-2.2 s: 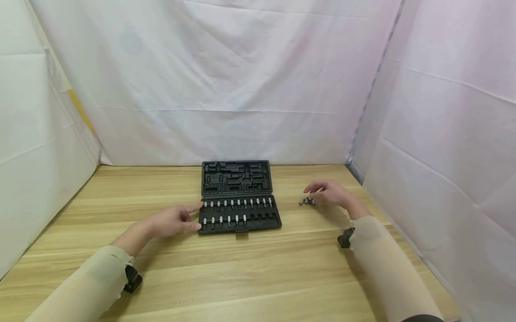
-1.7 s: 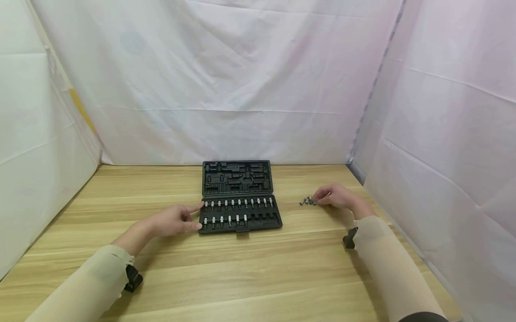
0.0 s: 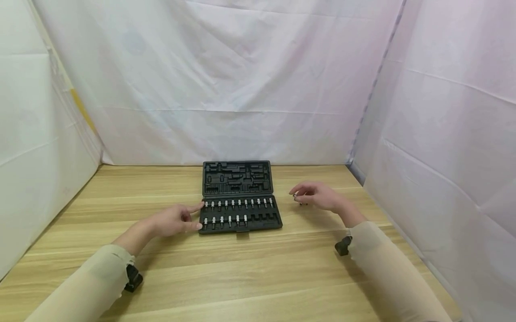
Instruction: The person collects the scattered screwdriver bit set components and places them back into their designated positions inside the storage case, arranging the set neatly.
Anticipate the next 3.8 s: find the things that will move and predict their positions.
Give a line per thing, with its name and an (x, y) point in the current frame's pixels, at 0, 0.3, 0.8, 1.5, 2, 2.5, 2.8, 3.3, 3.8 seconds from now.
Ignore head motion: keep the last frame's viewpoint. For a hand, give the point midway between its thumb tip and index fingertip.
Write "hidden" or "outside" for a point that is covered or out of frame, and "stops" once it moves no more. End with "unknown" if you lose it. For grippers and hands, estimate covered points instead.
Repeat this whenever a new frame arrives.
silver screwdriver bit socket: (295, 197) (285, 197) (272, 203) (253, 214) (253, 216) stops
right hand: (295, 197) (287, 199) (271, 203) (253, 216) (252, 218) (250, 215) stops

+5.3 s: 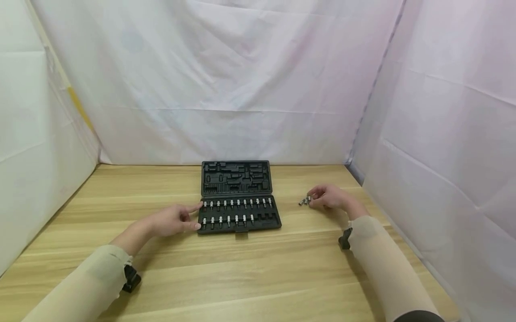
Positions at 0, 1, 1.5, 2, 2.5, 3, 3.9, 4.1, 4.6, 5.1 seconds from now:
silver screwdriver bit socket: (309, 198) (297, 188) (280, 194) (268, 203) (260, 214) stops
right hand: (311, 201) (298, 191) (281, 194) (269, 204) (259, 215) (260, 217) (256, 214) stops

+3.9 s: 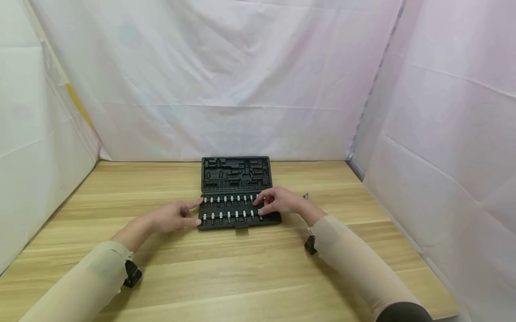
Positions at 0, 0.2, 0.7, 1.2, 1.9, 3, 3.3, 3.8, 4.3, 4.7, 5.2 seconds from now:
silver screwdriver bit socket: (306, 196) (306, 196) (306, 196) (306, 196) hidden (307, 197) (310, 200) (301, 198) (288, 200) (283, 201) (279, 203)
right hand: (256, 210) (256, 211) (256, 210) (257, 210) (289, 194) (310, 200) (313, 203) (305, 200) (290, 202) (283, 201) (279, 205)

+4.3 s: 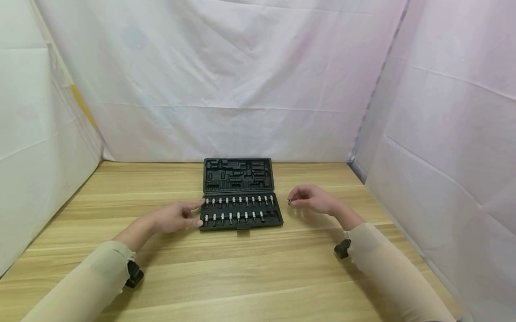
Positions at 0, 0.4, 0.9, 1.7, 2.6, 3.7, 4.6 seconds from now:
silver screwdriver bit socket: (289, 202) (285, 203) (280, 205) (268, 212) stops
right hand: (292, 203) (285, 203) (280, 206) (269, 214) (267, 212) (273, 208) (305, 199)

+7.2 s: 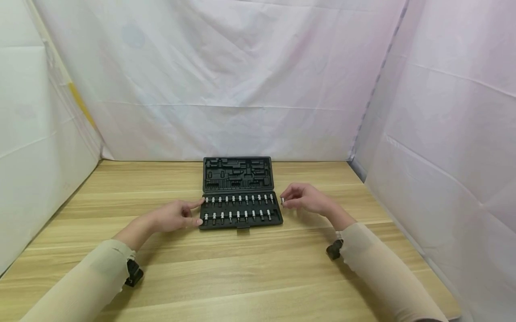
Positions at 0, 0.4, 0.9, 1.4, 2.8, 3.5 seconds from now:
silver screwdriver bit socket: (283, 201) (277, 207) (275, 210) stops
right hand: (283, 203) (277, 208) (276, 210) (274, 209) (273, 209) (278, 181)

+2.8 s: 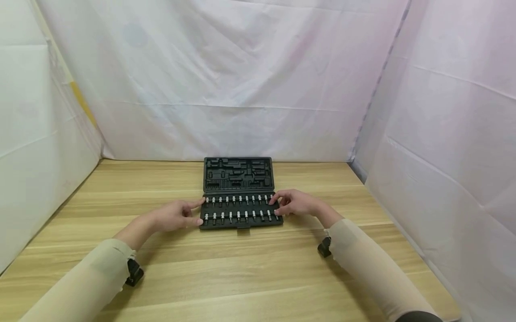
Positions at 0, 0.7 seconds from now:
right hand: (273, 210) (278, 181)

